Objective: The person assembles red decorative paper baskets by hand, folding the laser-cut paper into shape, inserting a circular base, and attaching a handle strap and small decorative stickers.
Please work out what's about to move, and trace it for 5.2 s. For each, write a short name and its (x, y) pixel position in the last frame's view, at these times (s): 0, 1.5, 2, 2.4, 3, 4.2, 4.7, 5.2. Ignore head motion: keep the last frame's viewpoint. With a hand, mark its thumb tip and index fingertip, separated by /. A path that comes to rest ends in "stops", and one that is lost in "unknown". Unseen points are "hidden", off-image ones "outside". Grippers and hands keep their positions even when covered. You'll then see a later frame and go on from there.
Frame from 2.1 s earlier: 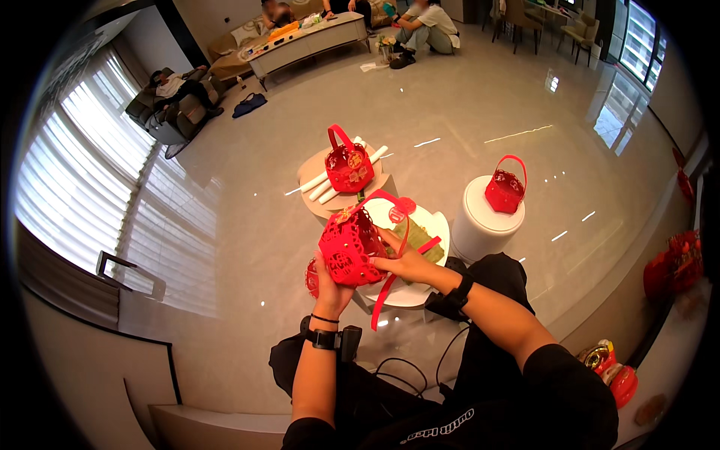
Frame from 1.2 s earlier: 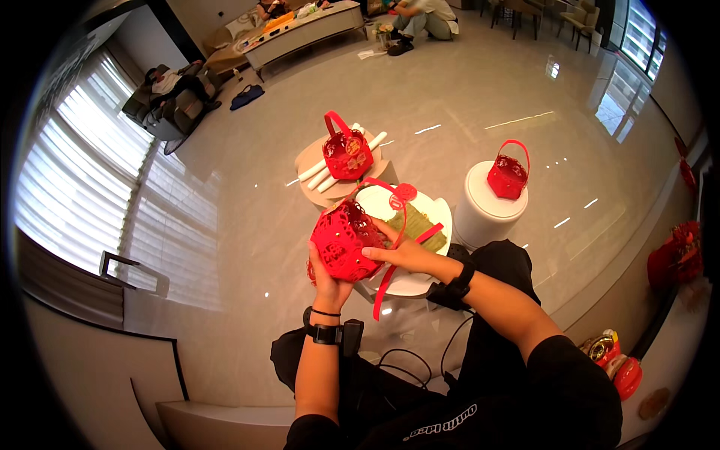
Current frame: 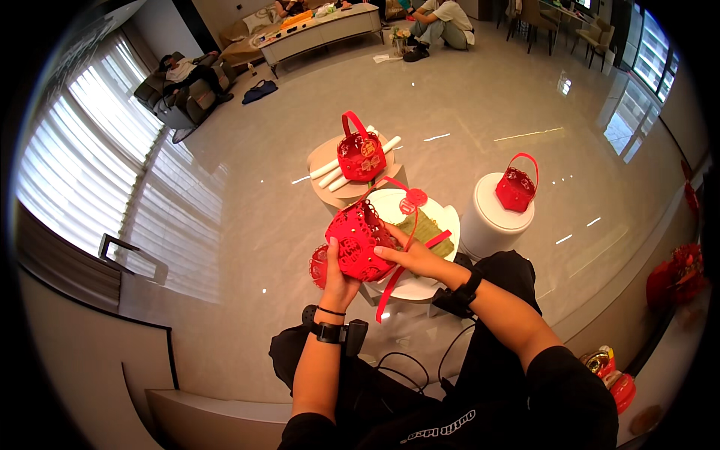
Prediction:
red paper basket with handle and gold bow: (361, 241) (399, 224) (440, 177) (440, 179) (430, 186) (439, 200) (446, 194) (444, 192)
left hand: (330, 237)/(356, 226) (247, 252)/(283, 200) unknown
right hand: (376, 250)/(372, 222) (428, 192)/(406, 192) (465, 174)/(446, 164) (465, 177)/(444, 166) (462, 179)/(441, 168) (471, 188)/(461, 184) (475, 187)/(455, 174) (473, 185)/(452, 175)

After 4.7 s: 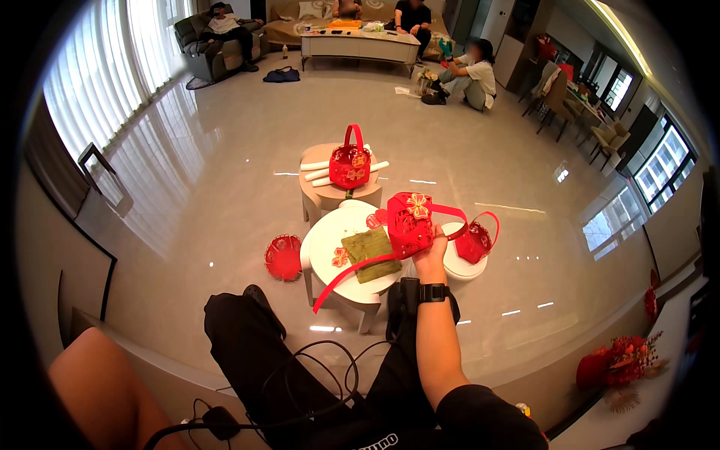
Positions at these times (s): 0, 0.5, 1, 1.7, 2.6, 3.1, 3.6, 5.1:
left hand: outside/(396, 413) outside/(381, 429) outside/(377, 434) outside outside outside outside (319, 387)/(337, 404)

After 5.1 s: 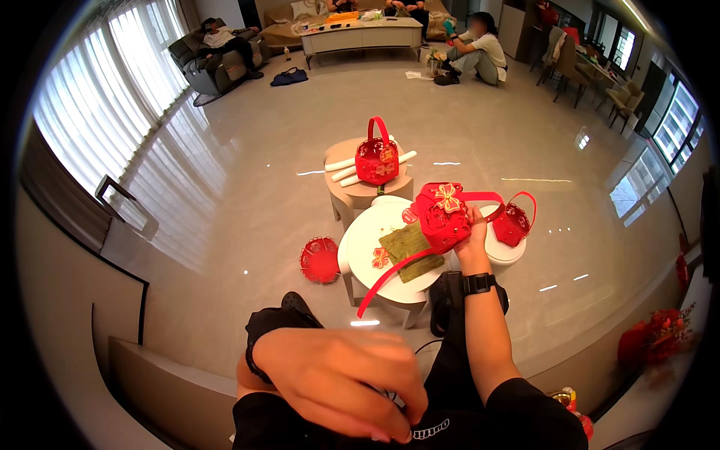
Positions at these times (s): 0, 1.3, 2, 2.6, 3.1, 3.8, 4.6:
red paper basket with handle and gold bow: (443, 216) (405, 206) (356, 206) (357, 215) (439, 172) (482, 235) (556, 193)
left hand: (381, 417)/(401, 430) (354, 213)/(335, 177) (334, 203)/(342, 193) (347, 215)/(340, 197) (312, 204)/(309, 185) (270, 205)/(275, 193) (268, 196)/(275, 187)
right hand: (476, 207)/(459, 196) (438, 177)/(424, 169) (390, 212)/(405, 163) (374, 235)/(374, 195) (456, 178)/(452, 165) (488, 235)/(502, 233) (564, 195)/(575, 203)

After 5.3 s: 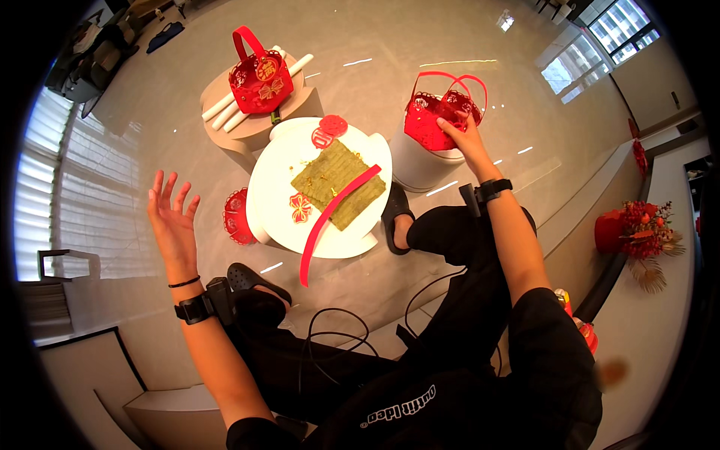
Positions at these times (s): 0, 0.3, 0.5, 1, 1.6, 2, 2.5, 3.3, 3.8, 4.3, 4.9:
red paper basket with handle and gold bow: (433, 121) (423, 134) (419, 125) stops
red laser-cut basket sheet with scalloped petals: (238, 216) (238, 216) (238, 216) (238, 216) (238, 216) (240, 212) (114, 160) (289, 104) (295, 104) (243, 151) (264, 176)
left hand: (150, 191)/(163, 171) (152, 192)/(167, 173) (150, 191)/(166, 170) (144, 197)/(156, 177) (270, 247)/(268, 244) (275, 243)/(271, 238) (155, 191)/(143, 178) (286, 196)/(290, 176) (271, 187)/(266, 164) (209, 164)/(217, 151) (209, 156)/(212, 154)
right hand: (441, 121)/(454, 114) (422, 145)/(452, 133) (415, 134)/(450, 126) (422, 137)/(469, 120) (491, 115)/(491, 106) (467, 117)/(466, 104) (393, 108)/(381, 101) (353, 105)/(341, 76) (347, 88)/(317, 95) (315, 120)/(347, 7) (305, 129)/(306, 119)

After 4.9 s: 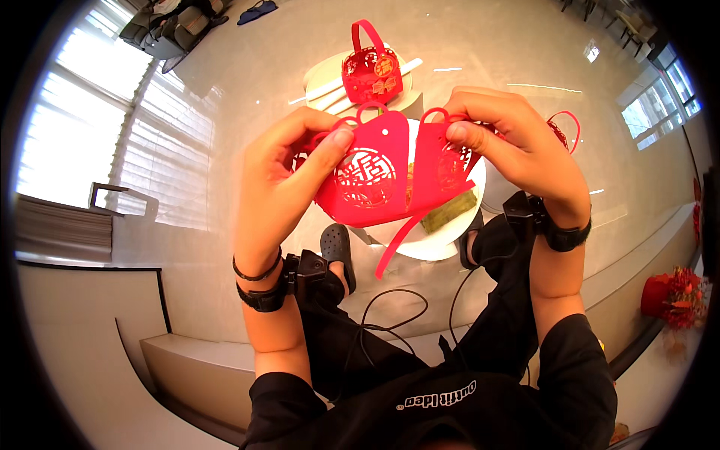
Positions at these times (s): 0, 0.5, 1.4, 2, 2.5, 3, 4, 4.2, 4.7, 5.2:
red laser-cut basket sheet with scalloped petals: (388, 166) (406, 178) (415, 196) (418, 198) (422, 199) (423, 162) (431, 192) (431, 193) (433, 192) (366, 120)
left hand: (345, 136)/(345, 135) (375, 165)/(368, 157) (387, 175)/(391, 174) (386, 172)/(399, 173) (388, 175)/(404, 176) (358, 133)/(376, 134) (397, 173)/(412, 165) (393, 171)/(411, 164) (414, 184)/(417, 160) (335, 136)/(324, 125)
right hand: (443, 137)/(440, 127) (441, 146)/(434, 139) (432, 168)/(432, 152) (430, 169)/(426, 144) (431, 166)/(429, 138) (462, 112)/(463, 85) (437, 156)/(431, 128) (437, 156)/(431, 128) (437, 155)/(432, 126) (469, 90)/(469, 68)

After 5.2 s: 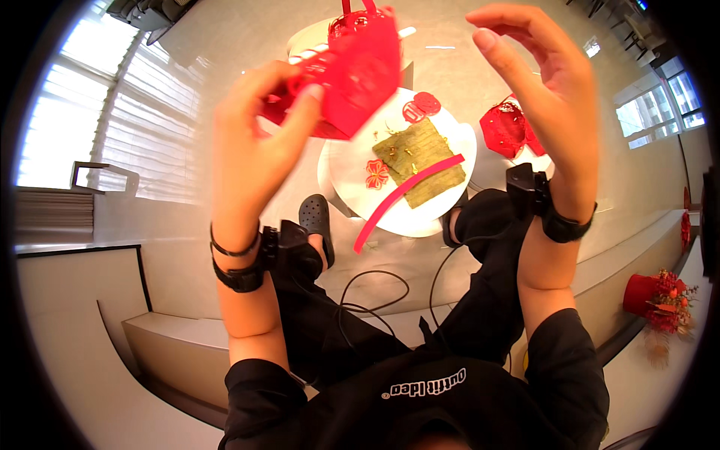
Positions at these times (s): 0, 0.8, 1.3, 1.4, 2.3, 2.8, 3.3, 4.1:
red laser-cut basket sheet with scalloped petals: (343, 81) (306, 107) (325, 111) (329, 109) (326, 108) (290, 113) (273, 122) (276, 112)
long red handle strap: (399, 191) (399, 191) (399, 191) (399, 191) (399, 191) (399, 191) (399, 191) (394, 215)
small gold fastener: hidden (404, 151) (392, 113) (385, 108) (350, 117) (426, 107) hidden hidden
left hand: (307, 98)/(295, 87) (283, 112)/(289, 113) (310, 117)/(311, 116) (317, 119)/(315, 117) (321, 123)/(313, 119) (273, 117)/(274, 114) (248, 114)/(248, 108) (261, 117)/(266, 116)
right hand: (463, 50)/(464, 27) (411, 148)/(408, 143) (401, 114)/(391, 110) (389, 110)/(379, 104) (361, 122)/(350, 103) (430, 114)/(427, 105) (411, 158)/(405, 143) (369, 235)/(372, 224)

